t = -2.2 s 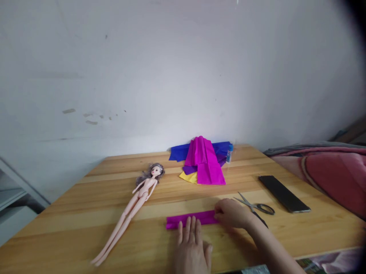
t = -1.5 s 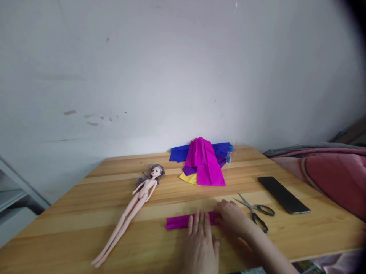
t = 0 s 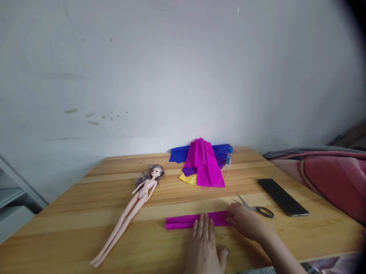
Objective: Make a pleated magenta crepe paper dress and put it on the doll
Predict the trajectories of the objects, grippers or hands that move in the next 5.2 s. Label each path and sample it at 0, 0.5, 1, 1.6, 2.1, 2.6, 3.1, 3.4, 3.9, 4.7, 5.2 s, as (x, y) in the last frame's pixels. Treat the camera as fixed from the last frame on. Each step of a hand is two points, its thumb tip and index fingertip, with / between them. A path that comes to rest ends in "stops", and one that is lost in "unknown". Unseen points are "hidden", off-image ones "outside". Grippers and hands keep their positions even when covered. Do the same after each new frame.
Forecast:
magenta crepe paper strip: (199, 220) (199, 219) (200, 220) (199, 219) (200, 220) (202, 220) (201, 220) (201, 220) (201, 221) (202, 231) (201, 243)
left hand: (230, 251)/(213, 221) (229, 247)/(216, 218) (238, 251)/(226, 222) (238, 248)/(227, 223) (232, 244)/(227, 221) (226, 253)/(209, 222) (201, 245)/(183, 223) (188, 242)/(175, 222) (188, 243)/(175, 222) (188, 256)/(192, 232) unknown
right hand: (230, 217)/(231, 220) (230, 218)/(230, 220) (236, 220)/(236, 222) (234, 235)/(224, 223) (233, 233)/(226, 222) (231, 235)/(224, 223) (230, 234)/(224, 222) (230, 234)/(225, 222) (238, 234)/(233, 222) (226, 260)/(218, 236) (230, 238)/(225, 241)

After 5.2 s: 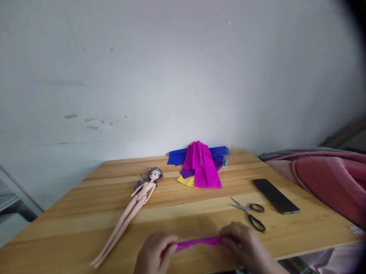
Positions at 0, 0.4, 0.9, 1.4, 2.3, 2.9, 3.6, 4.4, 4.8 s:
magenta crepe paper strip: (198, 241) (191, 216) (191, 213) (193, 212) stops
right hand: (225, 236)/(221, 239) (210, 208)/(205, 211) (209, 209)/(205, 210) (206, 207)/(203, 209) (204, 207)/(199, 209) (207, 217)/(207, 223) (205, 207)/(202, 211) stops

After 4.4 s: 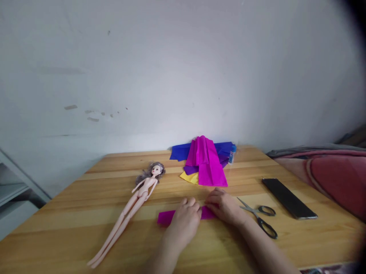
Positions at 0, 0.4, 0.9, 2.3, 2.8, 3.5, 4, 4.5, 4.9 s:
left hand: (199, 214)/(201, 217) (196, 208)/(199, 209) (196, 212)/(196, 212) (195, 214)/(197, 214) (198, 210)/(199, 213) (193, 209)/(198, 213) (191, 211)/(196, 214) (195, 214)/(201, 213) (195, 215)/(203, 211)
right hand: (209, 205)/(207, 208) (211, 207)/(208, 208) (209, 210)/(205, 209) (209, 215)/(211, 214) (210, 209)/(206, 209) (210, 208)/(207, 212) (213, 209)/(211, 214) (219, 207)/(216, 211) (224, 207)/(221, 210)

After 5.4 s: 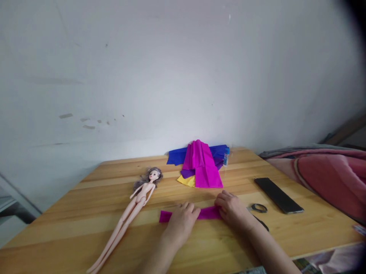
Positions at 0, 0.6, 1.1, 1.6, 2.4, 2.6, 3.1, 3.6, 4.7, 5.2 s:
left hand: (192, 215)/(200, 212) (192, 216)/(200, 212) (193, 219)/(198, 215) (193, 219)/(198, 215) (195, 220)/(198, 216) (194, 220)/(197, 217) (190, 216)/(193, 218) (175, 214)/(177, 219) (175, 216)/(174, 223) (174, 215)/(174, 222)
right hand: (223, 208)/(218, 210) (219, 206)/(218, 211) (222, 212)/(220, 216) (227, 214)/(218, 209) (213, 223)/(209, 210) (220, 221)/(215, 208) (203, 224)/(196, 212) (205, 227)/(196, 212) stops

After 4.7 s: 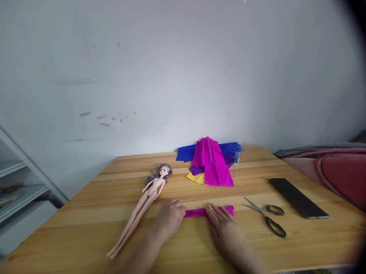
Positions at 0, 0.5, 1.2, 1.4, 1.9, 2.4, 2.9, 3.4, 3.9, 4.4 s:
left hand: (185, 211)/(184, 217) (184, 210)/(184, 216) (177, 214)/(182, 214) (175, 210)/(177, 206) (175, 210)/(178, 209) (184, 208)/(188, 210) (184, 208)/(187, 210) (184, 209)/(187, 210) (185, 209)/(186, 213) (186, 212)/(186, 216)
right hand: (214, 225)/(204, 209) (214, 225)/(204, 209) (213, 226)/(204, 211) (213, 223)/(204, 208) (193, 209)/(192, 211) (200, 208)/(196, 211) (204, 203)/(203, 206) (202, 210)/(199, 211) stops

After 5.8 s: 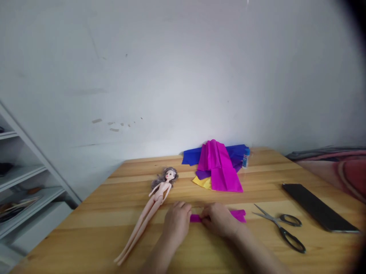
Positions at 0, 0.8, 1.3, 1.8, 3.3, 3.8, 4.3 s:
left hand: (185, 212)/(190, 211) (192, 213)/(195, 216) (196, 216)/(197, 219) (197, 217)/(200, 215) (184, 220)/(185, 223) (181, 216)/(182, 220) (181, 215)/(183, 211)
right hand: (207, 220)/(204, 226) (231, 209)/(228, 208) (228, 211)/(223, 211) (224, 214)/(221, 219) (213, 222)/(213, 225) (213, 220)/(215, 224) (215, 220)/(214, 223)

